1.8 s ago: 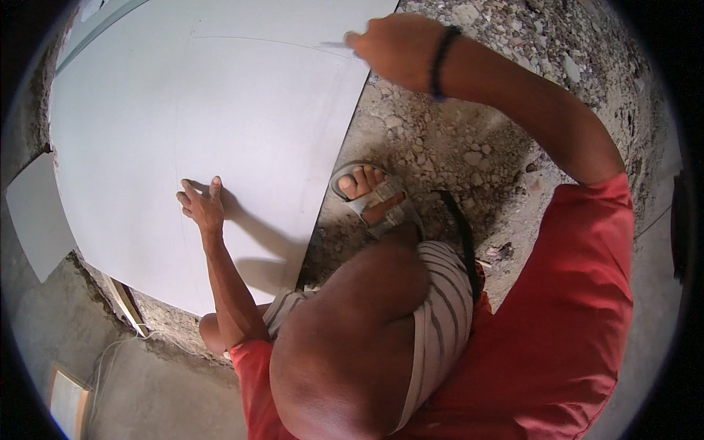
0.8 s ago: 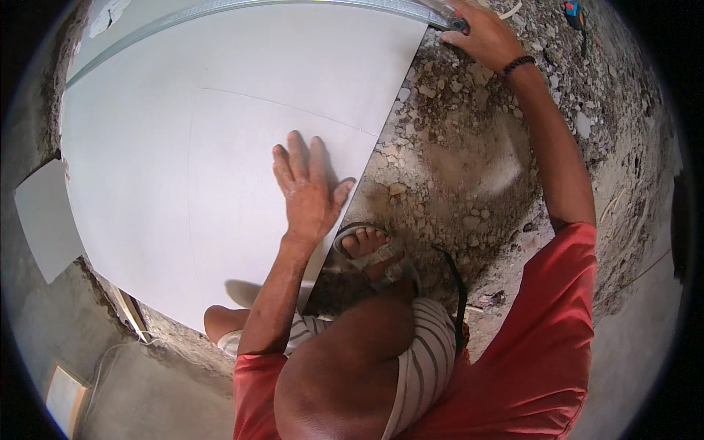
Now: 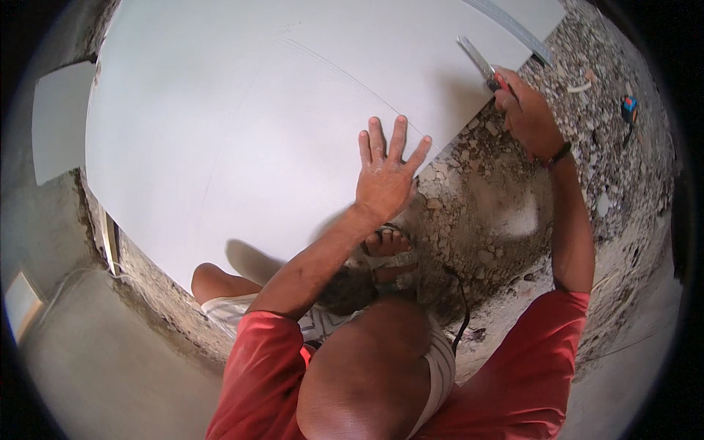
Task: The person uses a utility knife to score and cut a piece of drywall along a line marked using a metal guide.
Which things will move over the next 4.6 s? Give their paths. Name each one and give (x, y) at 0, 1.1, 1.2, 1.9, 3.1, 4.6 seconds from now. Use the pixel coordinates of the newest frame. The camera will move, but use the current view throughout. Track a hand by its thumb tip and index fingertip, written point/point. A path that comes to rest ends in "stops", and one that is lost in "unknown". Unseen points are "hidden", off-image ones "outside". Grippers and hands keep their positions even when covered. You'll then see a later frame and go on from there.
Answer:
red utility knife: (493, 81) (440, 36) (447, 40) (321, 51) (324, 49) (375, 79)
left hand: (412, 183)/(429, 140) (318, 183)/(288, 152) (317, 184)/(287, 154) (312, 133)/(274, 103) unknown
right hand: (500, 92)/(495, 74) (456, 47)/(436, 19) (460, 50)/(441, 24) (340, 54)/(322, 37) (342, 51)/(324, 38) (396, 87)/(374, 67)

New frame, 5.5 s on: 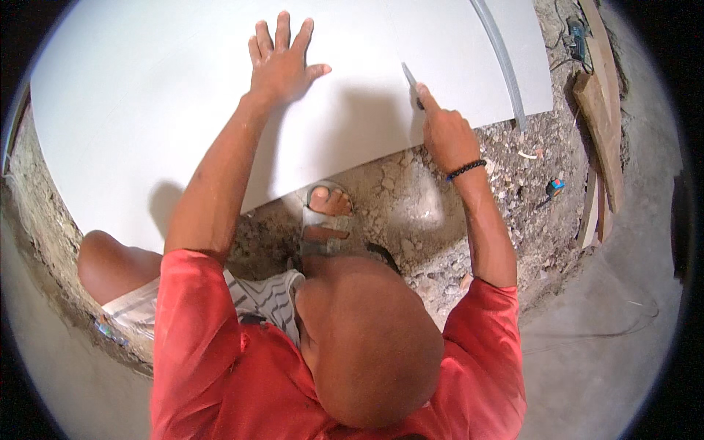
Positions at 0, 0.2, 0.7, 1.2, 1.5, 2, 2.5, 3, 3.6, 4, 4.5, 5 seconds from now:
red utility knife: (419, 97) (419, 98) (418, 105) (423, 118) (425, 125) (425, 132) (429, 135) (434, 151) (441, 214) (492, 145) (492, 85) (507, 258)
right hand: (434, 116)/(424, 87) (435, 118)/(425, 88) (434, 131)/(425, 99) (438, 144)/(429, 111) (439, 149)/(430, 117) (439, 158)/(430, 124) (443, 165)/(433, 128) (446, 186)/(439, 149) (452, 227)/(448, 197) (492, 162)/(504, 137) (495, 100)/(494, 78) (504, 273)/(511, 253)

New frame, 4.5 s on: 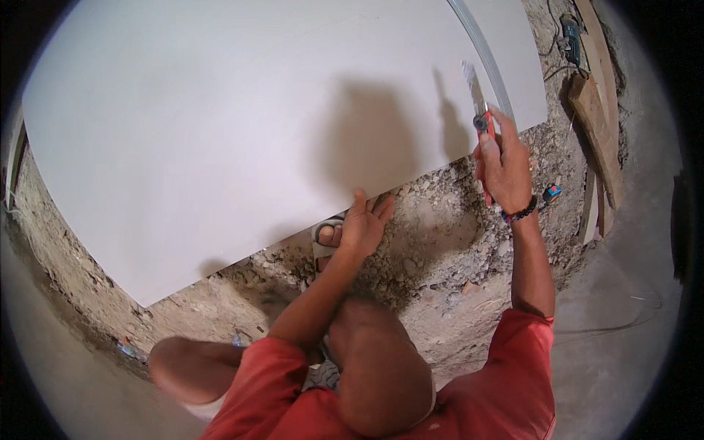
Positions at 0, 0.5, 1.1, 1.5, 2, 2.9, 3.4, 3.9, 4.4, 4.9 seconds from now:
red utility knife: (484, 121) (501, 275) (501, 233) (489, 155) (439, 102) (373, 42) (369, 35) (388, 71) (395, 87) (402, 85)
left hand: (358, 190)/(372, 184) (362, 176)/(374, 176) (350, 180)/(364, 173) (371, 168)/(374, 163) (362, 166)/(364, 164) (368, 169)/(369, 165) (372, 168)/(372, 162) (375, 164)/(376, 158) (379, 166)/(379, 160) (383, 166)/(386, 164)
right hand: (487, 138)/(486, 112) (498, 289)/(505, 269) (501, 244)/(505, 227) (494, 172)/(491, 148) (449, 118)/(442, 87) (385, 54)/(376, 37) (388, 47)/(381, 45) (403, 78)/(398, 78) (409, 93)/(404, 93) (411, 91)/(403, 78)

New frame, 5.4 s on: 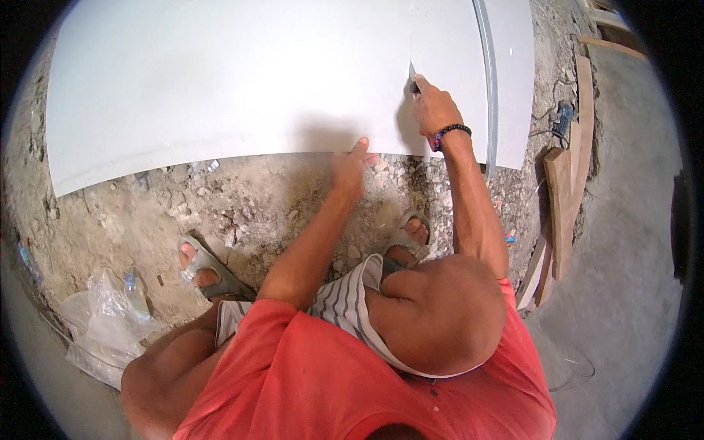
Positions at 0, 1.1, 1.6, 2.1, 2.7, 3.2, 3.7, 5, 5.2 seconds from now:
red utility knife: (415, 86) (407, 127) (409, 135) (409, 140) (407, 152) (405, 156) (418, 175) (408, 132) (401, 135)
right hand: (419, 94)/(418, 84) (414, 141)/(412, 125) (414, 151)/(415, 131) (415, 155)/(414, 135) (414, 172)/(415, 148) (411, 177)/(412, 156) (423, 189)/(423, 166) (413, 144)/(411, 124) (410, 145)/(408, 127)

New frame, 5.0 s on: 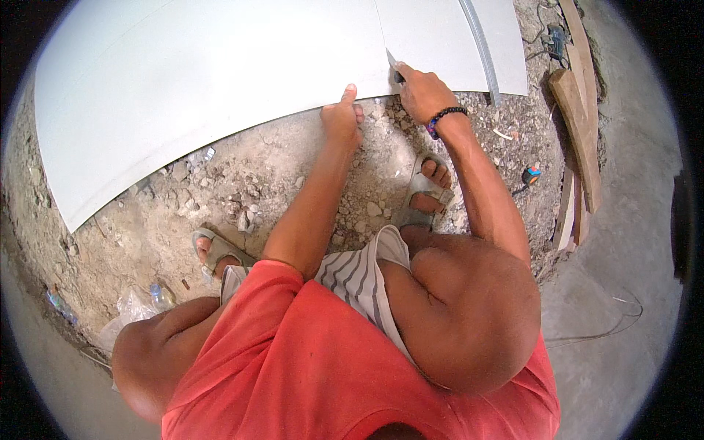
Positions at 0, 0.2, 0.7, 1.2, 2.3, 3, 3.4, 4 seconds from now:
red utility knife: (398, 74) (393, 78) (400, 87) (401, 99) (397, 105) (404, 117) (418, 154) (461, 88)
left hand: (353, 86)/(354, 93) (354, 88)/(354, 96) (357, 88)/(358, 97) (355, 88)/(357, 100) (350, 88)/(354, 98) (352, 88)/(353, 99) (348, 91)/(350, 99) (284, 103)/(290, 97)
right hand: (406, 83)/(400, 65) (404, 86)/(398, 69) (407, 100)/(401, 77) (412, 115)/(405, 92) (411, 119)/(404, 99) (413, 130)/(407, 110) (427, 164)/(417, 143) (465, 98)/(462, 77)

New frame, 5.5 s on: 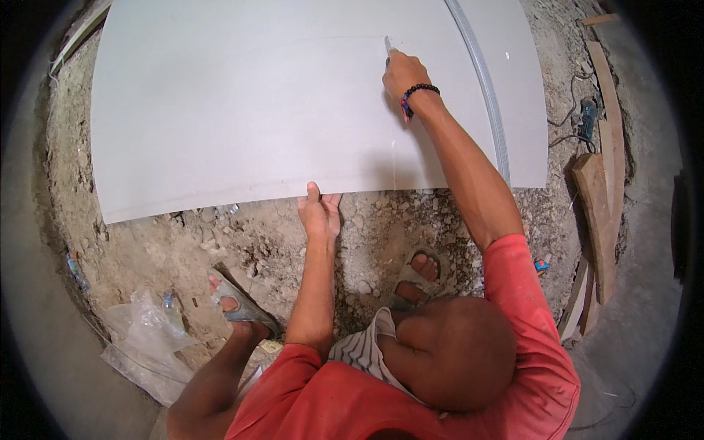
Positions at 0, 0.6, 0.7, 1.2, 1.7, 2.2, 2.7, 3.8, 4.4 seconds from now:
red utility knife: (391, 58) (391, 50) (391, 56) (393, 77) (399, 83) (437, 81) (415, 57) (407, 67) (399, 72)
left hand: (310, 182)/(309, 175) (315, 180)/(308, 171) (314, 179)/(308, 171) (316, 178)/(312, 170) (317, 183)/(315, 175) (338, 178)/(338, 171) (345, 184)/(343, 177) (370, 185)/(359, 178) (369, 186)/(359, 180)
right hand: (392, 69)/(393, 65) (396, 60)/(398, 66) (397, 65)/(400, 69) (406, 85)/(407, 95) (414, 90)/(407, 92) (447, 85)/(432, 70) (429, 47)/(422, 50) (413, 53)/(414, 58) (412, 62)/(415, 62)

